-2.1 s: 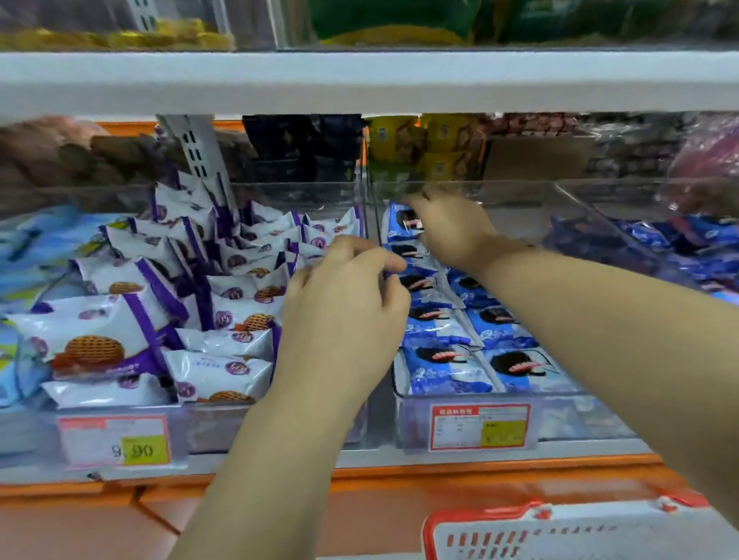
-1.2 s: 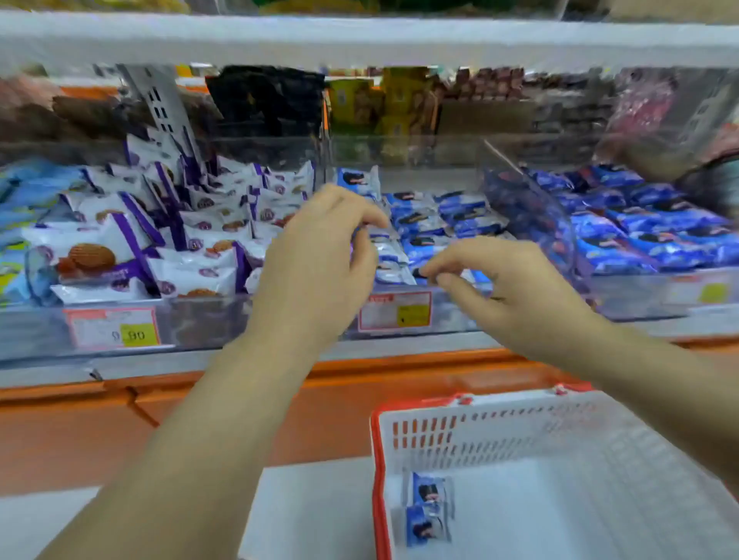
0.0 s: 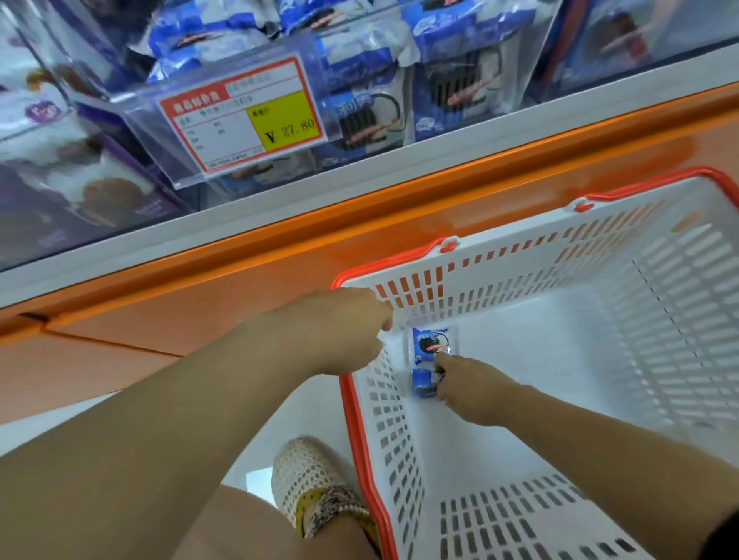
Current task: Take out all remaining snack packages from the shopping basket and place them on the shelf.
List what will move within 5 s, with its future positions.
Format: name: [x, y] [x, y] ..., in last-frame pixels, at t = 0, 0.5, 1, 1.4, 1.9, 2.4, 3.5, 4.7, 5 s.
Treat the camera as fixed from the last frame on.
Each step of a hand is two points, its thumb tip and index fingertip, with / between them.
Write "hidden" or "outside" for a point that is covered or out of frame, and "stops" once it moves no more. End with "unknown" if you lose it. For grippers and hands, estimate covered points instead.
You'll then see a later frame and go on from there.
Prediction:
blue and white cookie packet: [426, 381] [461, 294] outside outside outside outside stops
blue and white cookie packet: [432, 343] [432, 343] [432, 343] hidden hidden hidden [429, 350] outside outside
left hand: [384, 335]/[397, 318] [473, 373]/[524, 228] outside outside outside outside [390, 314]/[406, 283] outside outside
right hand: [445, 398]/[445, 399] [469, 315]/[513, 329] outside outside outside outside [442, 368]/[432, 337] outside outside

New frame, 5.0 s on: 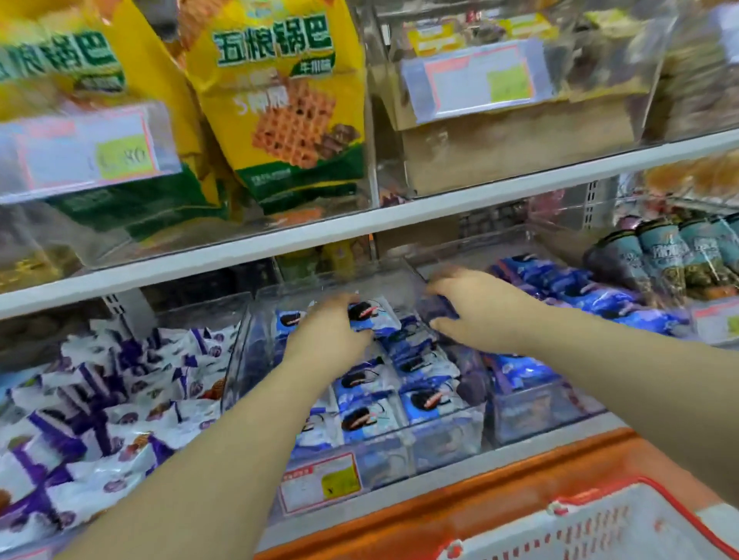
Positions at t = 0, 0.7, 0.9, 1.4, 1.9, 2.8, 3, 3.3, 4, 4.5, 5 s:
blue and white cookie packet: [369, 314] [391, 293] [393, 295] [396, 297] [382, 302] stops
left hand: [371, 330]/[359, 296] [390, 310]/[381, 290] [388, 309]/[387, 292] [394, 316]/[398, 308] [414, 353]/[420, 341] [334, 458]/[321, 417] [352, 468]/[339, 418] [345, 486]/[337, 432] [298, 378]/[301, 375] [295, 364]/[299, 359] [307, 358]/[312, 328]
right hand: [431, 324]/[429, 300] [425, 321]/[420, 309] [425, 321]/[419, 309] [429, 317]/[415, 301] [455, 369]/[438, 344] [377, 430]/[354, 406] [352, 472]/[356, 458] [347, 472]/[339, 457] [326, 368]/[331, 369] [326, 351]/[324, 337] [325, 358]/[333, 326]

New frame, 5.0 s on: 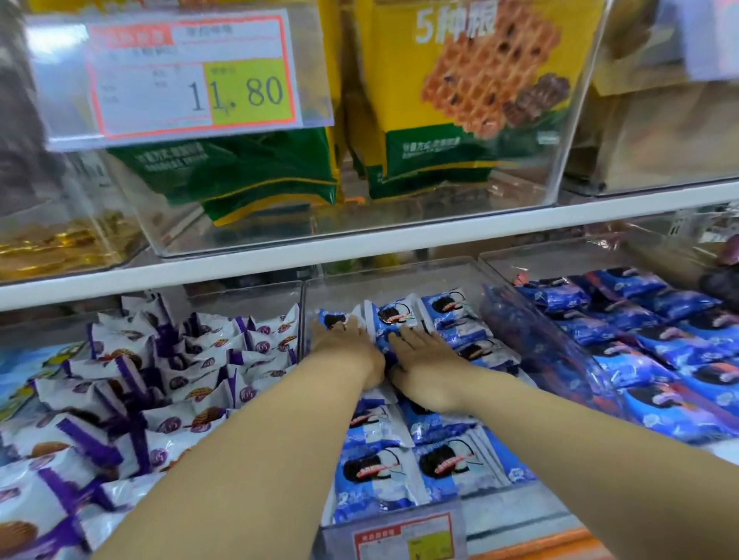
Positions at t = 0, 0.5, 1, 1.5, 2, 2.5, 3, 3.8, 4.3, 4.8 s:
left hand: [362, 363]/[364, 327] [424, 340]/[410, 312] [473, 414]/[458, 369] [514, 391]/[499, 360] [738, 398]/[704, 380] outside outside/[730, 380] outside outside [668, 338]/[607, 311]
right hand: [386, 367]/[391, 329] [430, 348]/[431, 311] [502, 434]/[478, 403] [552, 361]/[505, 345] outside outside outside outside/[722, 326] [733, 321]/[678, 308] [659, 312]/[614, 296]

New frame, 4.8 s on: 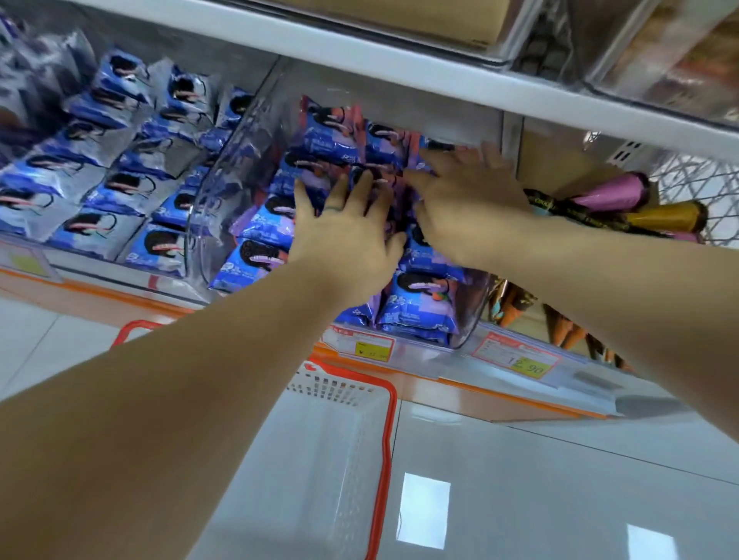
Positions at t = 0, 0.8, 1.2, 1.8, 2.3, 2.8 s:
left hand: [397, 234]/[383, 185] [326, 231]/[314, 192] [301, 230]/[297, 185] [295, 264]/[293, 208] [260, 281]/[265, 226] [265, 356]/[273, 293]
right hand: [419, 208]/[407, 174] [327, 166]/[322, 132] [329, 207]/[336, 158] [315, 160]/[320, 126] [314, 211]/[315, 174] [344, 341]/[334, 321]

